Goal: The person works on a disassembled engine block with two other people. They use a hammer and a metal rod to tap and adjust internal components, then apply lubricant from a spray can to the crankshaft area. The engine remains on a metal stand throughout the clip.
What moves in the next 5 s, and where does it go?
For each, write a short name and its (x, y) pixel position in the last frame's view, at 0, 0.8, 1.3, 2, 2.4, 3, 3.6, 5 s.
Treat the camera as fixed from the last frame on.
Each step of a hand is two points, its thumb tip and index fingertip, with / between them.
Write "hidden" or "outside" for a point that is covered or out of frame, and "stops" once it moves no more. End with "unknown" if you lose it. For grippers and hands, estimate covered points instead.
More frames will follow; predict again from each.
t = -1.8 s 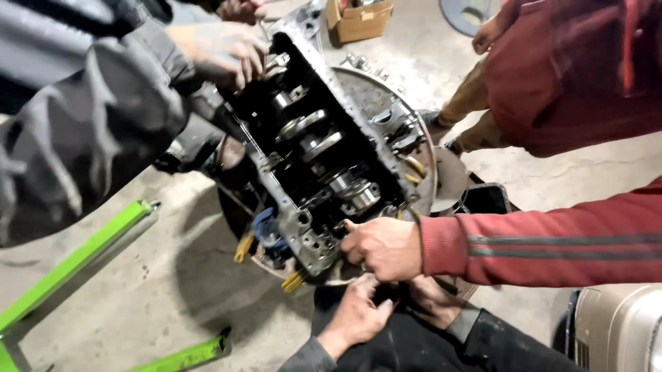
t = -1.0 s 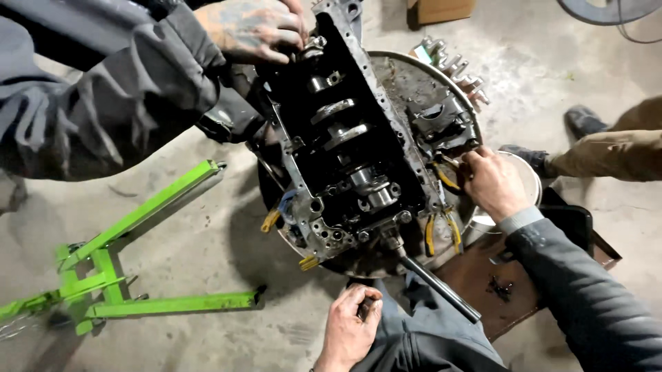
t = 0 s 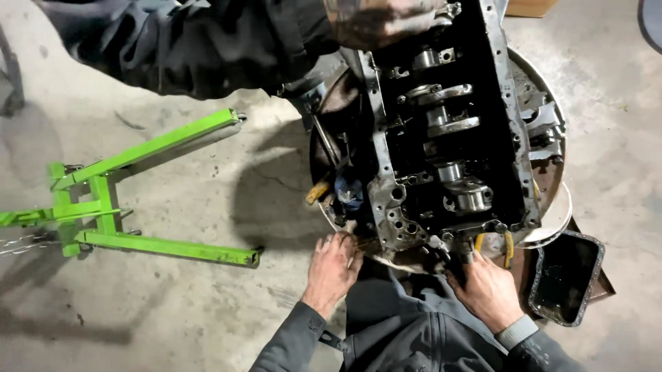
ball-peen hammer with black handle: (455, 266) (458, 261) (460, 259) (454, 257) (447, 259) (450, 256) (465, 258) (429, 256)
blue rag: (349, 193) (349, 193) (357, 209) (348, 212) stops
metal socket wrench with thin shaft: hidden hidden hidden hidden (310, 167) (304, 171) hidden (308, 195)
left hand: (355, 253)/(349, 237) (329, 194)/(325, 177) (356, 248)/(351, 232) (346, 162)/(337, 162) (320, 175)/(318, 169) (314, 179)/(309, 172) (326, 195)/(326, 172) (310, 153)/(300, 150)
right hand: (448, 276)/(462, 257) (447, 273)/(461, 252) (446, 273)/(462, 250) (445, 272)/(460, 248) (441, 268)/(458, 244) (443, 269)/(461, 247) (445, 270)/(464, 243) (443, 268)/(453, 250)

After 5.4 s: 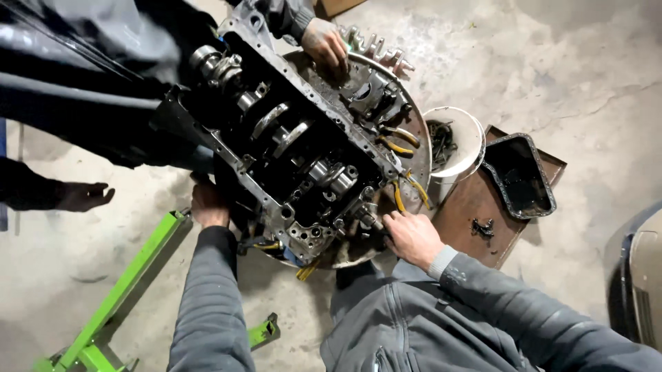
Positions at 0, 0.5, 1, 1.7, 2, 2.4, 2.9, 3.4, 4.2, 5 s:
ball-peen hammer with black handle: (384, 231) (380, 231) (410, 223) (438, 204) (302, 249) (310, 288) (422, 264) (410, 237) (383, 222) (383, 222)
long metal rod (screwdriver) with yellow handle: (308, 270) hidden hidden hidden hidden (270, 297) (151, 360) (240, 267) (386, 247) (282, 201)
left hand: (218, 181)/(204, 180) (336, 259)/(334, 245) (315, 295)/(299, 307) (332, 191)/(340, 182) (329, 204)/(334, 192) (290, 255)/(295, 228) (197, 317)/(210, 318) (259, 268)/(271, 284) (361, 249)/(350, 226) (296, 209)/(300, 235)
right hand: (386, 240)/(391, 225) (391, 238)/(394, 229) (409, 239)/(414, 228) (470, 249)/(462, 202) (401, 324)/(433, 233) (358, 356)/(363, 235) (412, 283)/(415, 260) (387, 261)/(377, 234) (383, 214)/(386, 197) (383, 235)/(386, 220)

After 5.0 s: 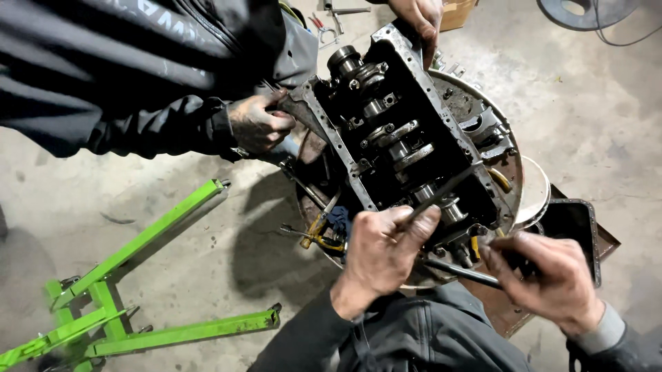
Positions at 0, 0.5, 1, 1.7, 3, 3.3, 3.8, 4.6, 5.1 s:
ball-peen hammer with black handle: (460, 272) (483, 261) (548, 290) (399, 94) (455, 66) (574, 240) (535, 326) (515, 335) (485, 353)
long metal rod (screwdriver) with yellow handle: (429, 204) (316, 60) (318, 24) (311, 80) (292, 103) (383, 103) (399, 103) (413, 102) (499, 99)
left hand: (432, 214)/(413, 240) (354, 59)/(342, 95) (328, 36)/(332, 78) (335, 88)/(351, 95) (305, 119)/(296, 138) (362, 105)/(362, 87) (376, 92)/(410, 82) (391, 93)/(423, 78) (486, 93)/(512, 82)
right hand: (482, 258)/(484, 243) (470, 273)/(462, 249) (561, 315)/(573, 293) (398, 120)/(426, 123) (453, 96)/(473, 107) (579, 268)/(582, 255) (541, 354)/(548, 345) (516, 364)/(522, 351) outside/(487, 370)

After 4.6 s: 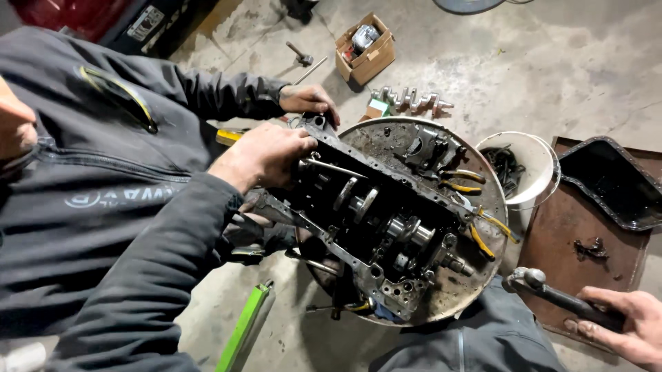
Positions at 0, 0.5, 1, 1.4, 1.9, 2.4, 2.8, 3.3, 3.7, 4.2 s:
ball-peen hammer with black handle: (561, 298) (543, 333) (560, 355) (577, 336) (462, 237) (469, 234) (468, 229) (489, 235) stops
long metal rod (screwdriver) with yellow handle: (321, 164) (398, 110) (382, 134) (381, 116) (498, 52) (391, 303) (353, 345) (366, 302) (364, 296) (361, 291)
left hand: (292, 174)/(309, 150) (381, 116)/(395, 96) (373, 151)/(375, 122) (393, 130)/(372, 109) (466, 95)/(474, 58) (394, 321)/(388, 317) (393, 329)/(389, 316) (403, 306)/(402, 304) (407, 303)/(407, 291) (400, 301)/(394, 291)
right hand: (579, 329)/(577, 312) (560, 362)/(565, 348) outside/(584, 364) (593, 348)/(594, 337) (496, 254)/(474, 226) (474, 248)/(465, 225) (448, 250)/(450, 244) (452, 202)/(445, 189) (438, 199)/(433, 186) (431, 211)/(424, 193)

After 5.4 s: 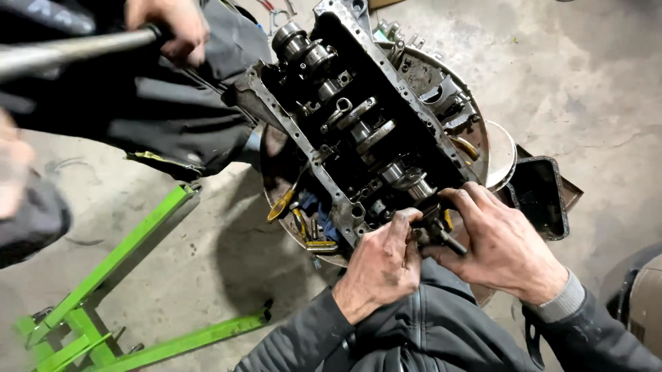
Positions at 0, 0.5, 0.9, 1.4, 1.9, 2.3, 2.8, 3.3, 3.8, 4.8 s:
dark metal bearing cap: (428, 210) (447, 226) (575, 195) (512, 156) (491, 143) (508, 132) (512, 139) stops
steel crankshaft: (363, 128) (363, 128) (363, 128) (363, 128) (363, 128) (363, 128) (364, 122) (362, 127) (365, 123) (385, 123)
left hand: (412, 244)/(415, 213) (386, 211)/(389, 197) (398, 271)/(401, 260) (429, 257)/(433, 247) (447, 240)/(448, 229) (446, 226)/(449, 212) (457, 196)/(456, 155) (454, 196)/(458, 158) (453, 194)/(456, 155) (455, 191)/(452, 151)
right hand: (429, 244)/(442, 196) (419, 223)/(465, 207) (536, 190)/(597, 188) (488, 163)/(523, 149) (471, 157)/(515, 121) (495, 150)/(527, 120) (470, 219)/(465, 216) (456, 215)/(463, 237) (456, 214)/(461, 234) (446, 221)/(444, 224)

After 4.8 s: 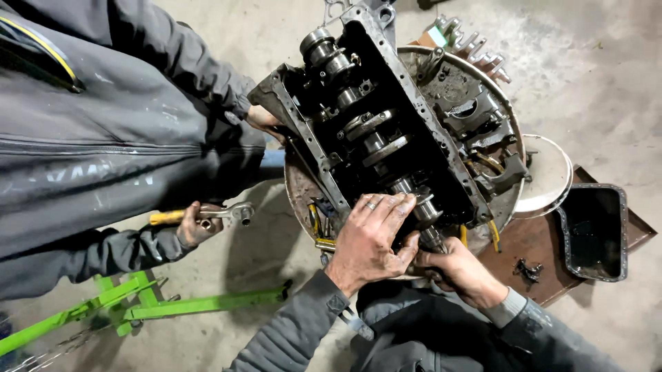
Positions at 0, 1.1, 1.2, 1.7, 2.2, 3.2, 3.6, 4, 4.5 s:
steel crankshaft: (375, 141) (377, 140) (378, 143) (379, 140) (379, 145) (376, 153) (376, 151) (366, 160) (366, 160)
left hand: (412, 236)/(412, 195) (338, 128)/(338, 131) (336, 132)/(337, 133) (336, 141)/(341, 128) (339, 144)/(336, 141) (341, 153)/(339, 141) (342, 148)/(332, 133) (279, 206)/(277, 200) (317, 232)/(311, 234)
right hand: (419, 255)/(418, 258) (416, 252)/(418, 255) (413, 254)/(417, 257) (411, 250)/(413, 251) (412, 250)/(415, 250) (411, 262)/(412, 258) (410, 266)/(416, 261) (401, 281)/(405, 275) (353, 299)/(364, 293)

